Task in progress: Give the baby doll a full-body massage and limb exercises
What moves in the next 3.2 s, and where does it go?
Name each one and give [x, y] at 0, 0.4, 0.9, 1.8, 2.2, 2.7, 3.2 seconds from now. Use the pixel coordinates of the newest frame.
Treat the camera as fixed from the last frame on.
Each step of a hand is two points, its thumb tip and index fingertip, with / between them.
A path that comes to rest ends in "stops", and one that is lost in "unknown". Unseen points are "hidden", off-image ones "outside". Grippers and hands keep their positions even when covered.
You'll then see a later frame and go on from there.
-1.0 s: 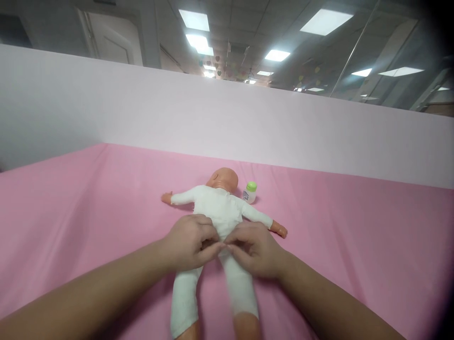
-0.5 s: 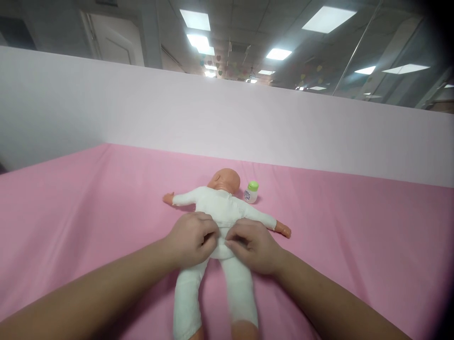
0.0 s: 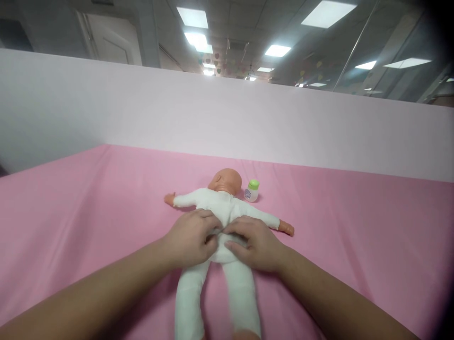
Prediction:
left hand: [211, 237]/[220, 233] [218, 235]/[229, 228] [217, 233]/[229, 218] [217, 236]/[228, 209] [218, 237]/[226, 206] [220, 236]/[219, 200] [208, 209]/[200, 224]
right hand: [228, 244]/[222, 238] [232, 233]/[228, 230] [230, 231]/[225, 220] [229, 232]/[227, 210] [229, 233]/[229, 205] [229, 227]/[231, 202] [238, 218]/[236, 207]

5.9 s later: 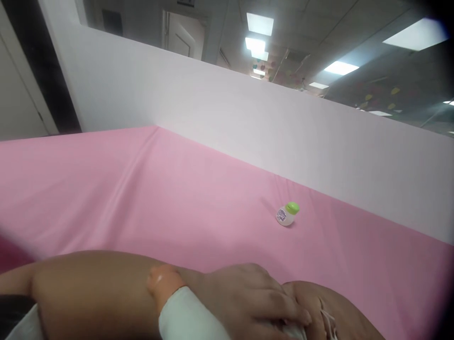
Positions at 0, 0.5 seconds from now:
baby doll in white suit: [288, 333] outside

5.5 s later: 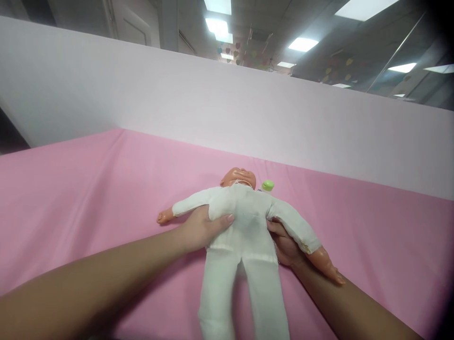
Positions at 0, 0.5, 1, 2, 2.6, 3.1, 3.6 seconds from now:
baby doll in white suit: [242, 223] [239, 221] [233, 213] [234, 208] stops
left hand: [233, 219]/[236, 208] [229, 218]/[233, 211] [224, 210]/[204, 220] [239, 238]/[238, 215] [215, 258]/[231, 215] [232, 265]/[231, 212] [237, 271]/[235, 219]
right hand: [263, 219]/[246, 208] [263, 216]/[247, 209] [254, 217]/[262, 231] [231, 249]/[237, 211] [255, 270]/[242, 215] [237, 258]/[238, 213] [236, 263]/[237, 217]

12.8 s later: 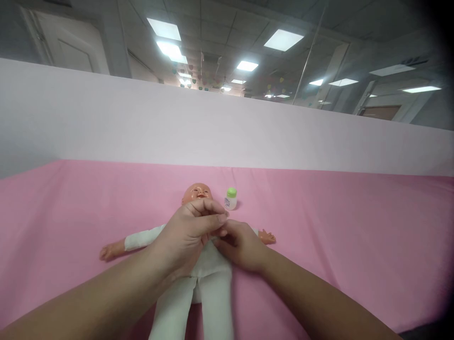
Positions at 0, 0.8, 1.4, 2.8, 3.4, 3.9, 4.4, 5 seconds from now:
left hand: [229, 214]/[223, 213] [199, 187]/[194, 182] [193, 193]/[193, 184] [199, 192]/[194, 186] [193, 191]/[193, 185] [197, 191]/[195, 186] [196, 194]/[193, 186] [190, 193]/[192, 187]
right hand: [218, 242]/[214, 238] [204, 184]/[203, 183] [205, 189]/[206, 186] [200, 193]/[206, 186] [206, 193]/[206, 186] [204, 190]/[206, 188] [202, 195]/[208, 187] [206, 193]/[207, 186]

